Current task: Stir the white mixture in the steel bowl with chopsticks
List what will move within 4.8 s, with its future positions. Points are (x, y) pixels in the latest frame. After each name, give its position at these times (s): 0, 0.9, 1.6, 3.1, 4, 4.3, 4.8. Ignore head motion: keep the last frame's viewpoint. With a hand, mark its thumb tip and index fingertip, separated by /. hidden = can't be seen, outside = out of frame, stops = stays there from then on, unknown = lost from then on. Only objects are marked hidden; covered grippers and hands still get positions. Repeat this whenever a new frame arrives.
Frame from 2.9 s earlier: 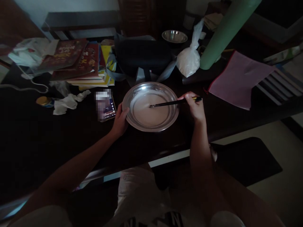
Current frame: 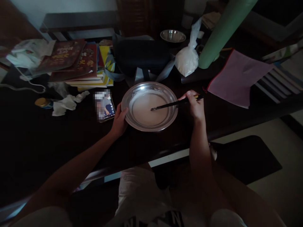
right hand: (186, 90)/(179, 100) (186, 91)/(180, 100) (185, 91)/(180, 101) (183, 92)/(179, 101) (182, 94)/(178, 102) (181, 95)/(178, 103) (184, 91)/(179, 101)

